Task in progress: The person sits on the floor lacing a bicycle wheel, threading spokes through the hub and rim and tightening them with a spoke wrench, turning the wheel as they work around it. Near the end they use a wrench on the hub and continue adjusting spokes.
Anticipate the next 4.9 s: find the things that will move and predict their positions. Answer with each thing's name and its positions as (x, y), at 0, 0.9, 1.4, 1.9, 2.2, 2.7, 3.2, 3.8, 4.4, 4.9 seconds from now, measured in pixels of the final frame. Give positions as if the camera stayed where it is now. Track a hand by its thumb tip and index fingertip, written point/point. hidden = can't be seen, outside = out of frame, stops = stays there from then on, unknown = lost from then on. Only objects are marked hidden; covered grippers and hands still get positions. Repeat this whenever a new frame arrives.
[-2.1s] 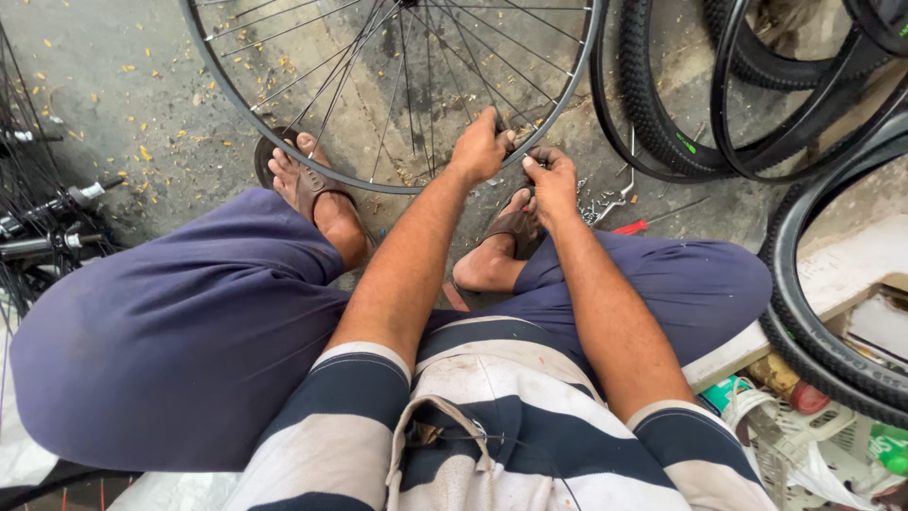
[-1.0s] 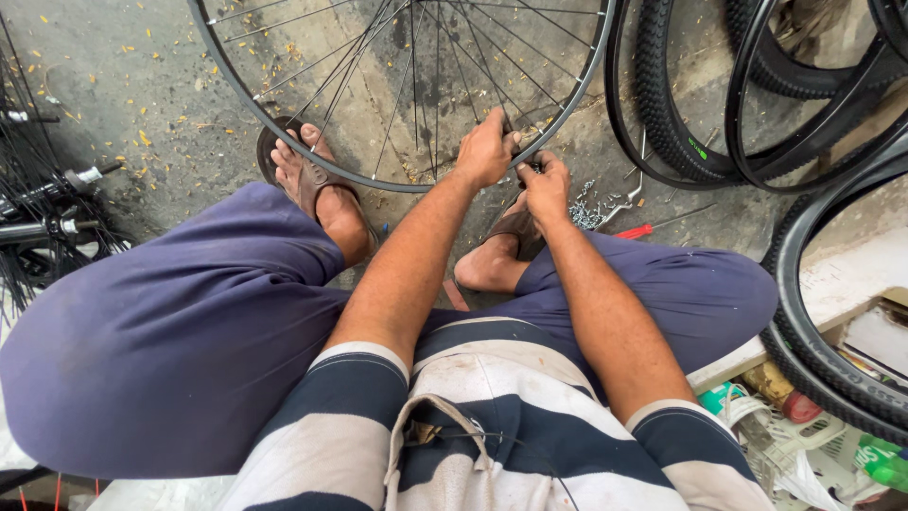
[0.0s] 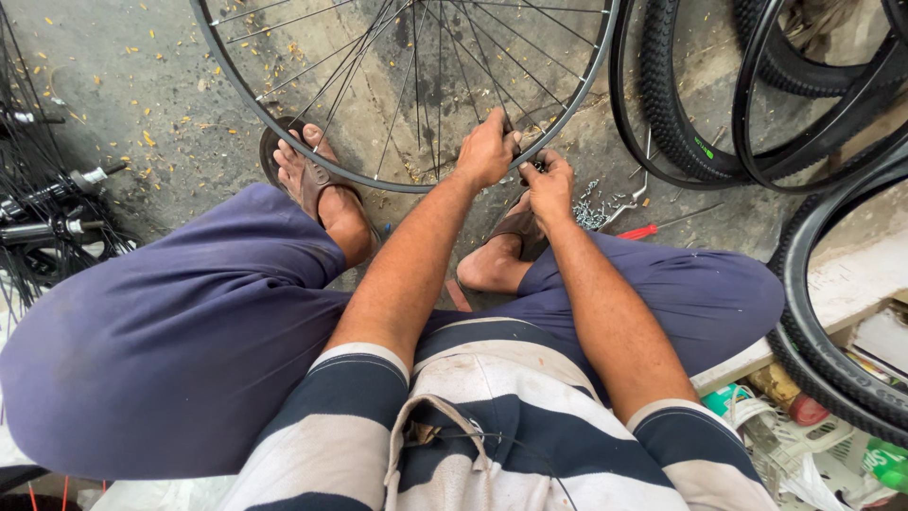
spoked bicycle wheel with grey rim: (411, 43) (409, 5) outside outside outside stops
left hand: (519, 132)/(505, 126) (512, 146)/(494, 126) (513, 146)/(497, 127) (513, 141)/(499, 122) (511, 144)/(493, 125) (515, 147)/(500, 123) (514, 144)/(493, 120) (506, 144)/(502, 142) stops
right hand: (518, 157)/(520, 151) (510, 161)/(512, 148) (510, 159)/(510, 146) (507, 159)/(510, 148) (503, 164)/(508, 152) (503, 167)/(508, 153) (529, 145)/(517, 148) (526, 137)/(516, 152) stops

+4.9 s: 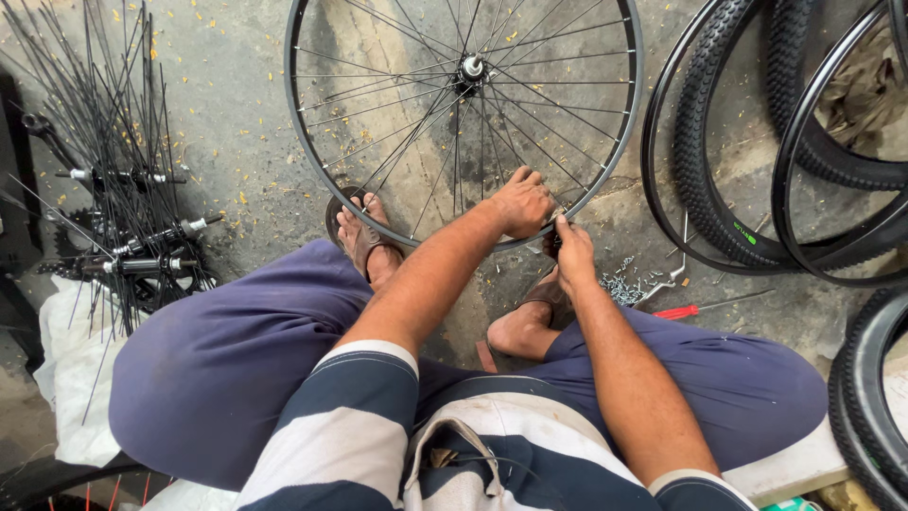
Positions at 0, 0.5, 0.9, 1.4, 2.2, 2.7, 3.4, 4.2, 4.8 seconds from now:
spoked bicycle wheel with grey rim: (467, 78) (467, 75) (470, 74) (468, 73) (479, 71) (480, 71) (475, 65) (446, 85) (454, 85)
left hand: (538, 217)/(545, 210) (543, 216)/(541, 214) (548, 215)/(545, 211) (546, 214)/(544, 211) (437, 111)/(438, 103) (520, 142)/(512, 147) (495, 192)/(483, 181) (528, 213)/(517, 210) (573, 182)/(557, 186)
right hand: (561, 214)/(551, 225) (564, 212)/(553, 223) (570, 210)/(559, 223) (568, 209)/(557, 221) (582, 189)/(570, 201) (582, 189)/(569, 200) (554, 201)/(565, 203) (570, 177)/(573, 188) (609, 231)/(606, 224)

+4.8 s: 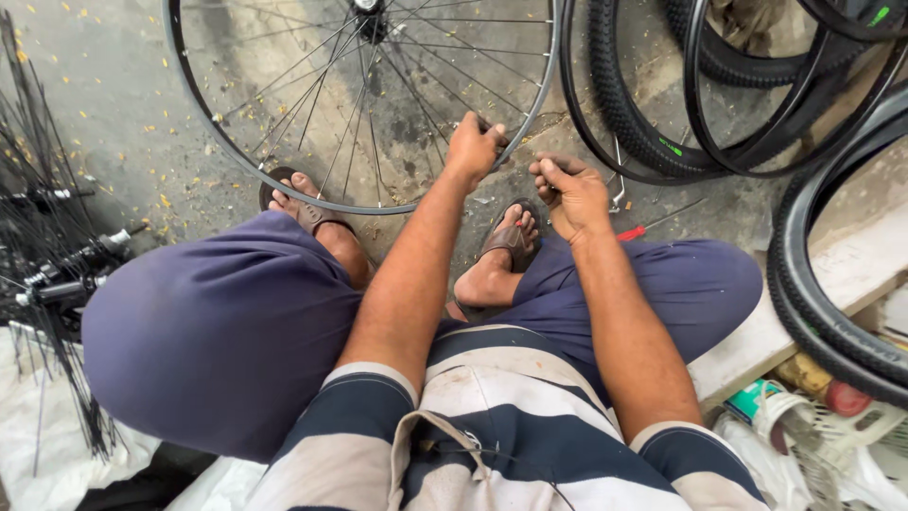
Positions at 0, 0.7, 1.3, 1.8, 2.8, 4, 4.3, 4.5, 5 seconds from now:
spoked bicycle wheel with grey rim: (366, 43) (382, 81) (381, 84) (378, 83) (368, 30) stops
left hand: (504, 124)/(490, 131) (508, 136)/(495, 135) stops
right hand: (546, 162)/(542, 156) (531, 165)/(531, 160) (516, 160)/(518, 154) (511, 159)/(515, 153) (509, 160)/(507, 147) (518, 133)/(515, 142) stops

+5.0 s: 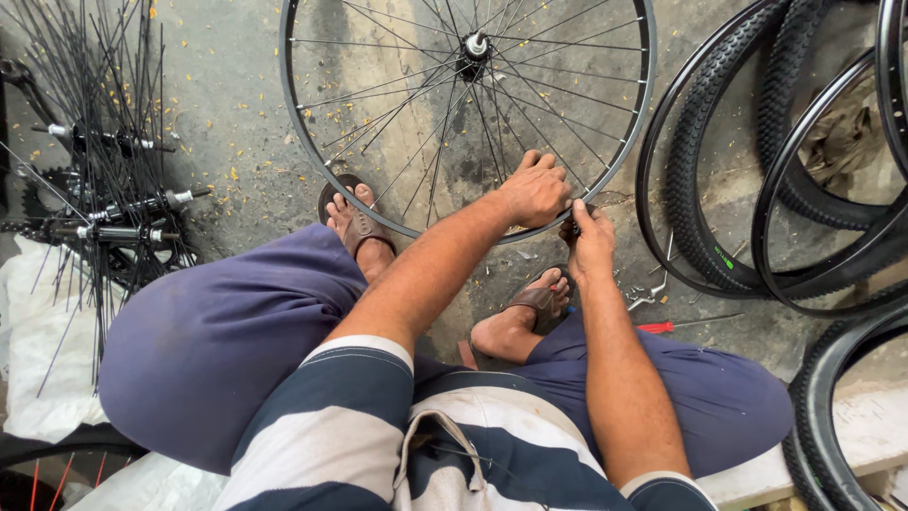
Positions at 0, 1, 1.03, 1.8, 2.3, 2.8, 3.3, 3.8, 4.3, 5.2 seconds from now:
spoked bicycle wheel with grey rim: (470, 65) (469, 66) (469, 65) (467, 69) (464, 79) (457, 101) (463, 123) (463, 128) (460, 128) (468, 81)
left hand: (563, 204)/(557, 200) (563, 207)/(557, 200) (563, 207)/(557, 200) (517, 186)/(494, 170) (519, 217)/(507, 209) (562, 202)/(550, 193) (568, 205)/(554, 194) (569, 207)/(558, 196) (565, 207)/(553, 199) (566, 212)/(548, 195)
right hand: (580, 203)/(572, 207) (579, 203)/(573, 208) (579, 203)/(573, 208) (569, 194)/(565, 206) (582, 188)/(577, 196) (599, 223)/(603, 222) (586, 239)/(587, 231) (582, 233)/(597, 229) (573, 231)/(586, 227) (566, 233)/(571, 214)

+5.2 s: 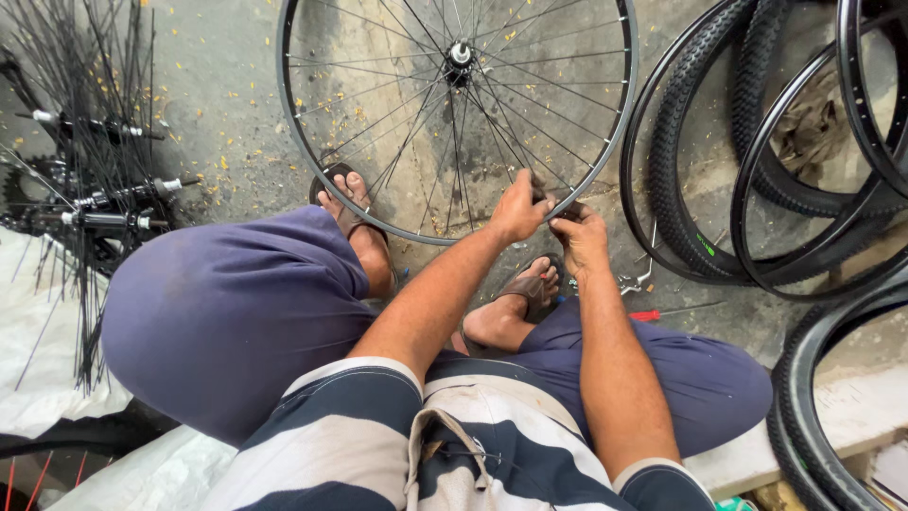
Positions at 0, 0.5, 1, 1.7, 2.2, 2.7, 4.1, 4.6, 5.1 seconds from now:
left hand: (554, 201)/(536, 185) (548, 203)/(535, 182) (546, 204)/(528, 188) (550, 202)/(526, 186) (537, 202)/(542, 197) (546, 210)/(543, 204) (504, 112)/(491, 110) (459, 148)/(455, 124) (469, 207)/(458, 176)
right hand: (554, 222)/(558, 204) (554, 220)/(557, 205) (554, 220)/(555, 207) (573, 202)/(562, 206) (565, 200)/(562, 208) (560, 201)/(556, 207) (556, 195)/(551, 204) stops

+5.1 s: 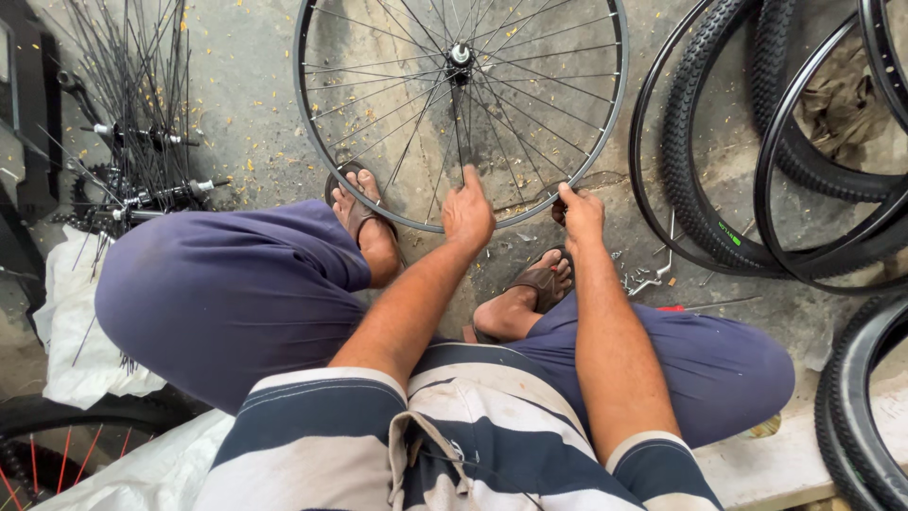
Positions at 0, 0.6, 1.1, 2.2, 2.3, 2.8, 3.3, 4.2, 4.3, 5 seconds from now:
spoked bicycle wheel with grey rim: (460, 67) (465, 76) (468, 103) (470, 110) (470, 111) (470, 112) (467, 113) (467, 111) (467, 111) (470, 100)
left hand: (478, 201)/(466, 171) (519, 192)/(508, 187) (553, 187)/(542, 189) (559, 188)/(546, 189) (559, 187)/(546, 189) stops
right hand: (562, 181)/(560, 192) (579, 172)/(574, 176) (578, 216)/(582, 207) (559, 211)/(565, 206) (554, 214)/(558, 211) (561, 213)/(560, 211) (569, 214)/(572, 212) (570, 210)/(579, 217) (566, 213)/(578, 219) (573, 212)/(575, 215)

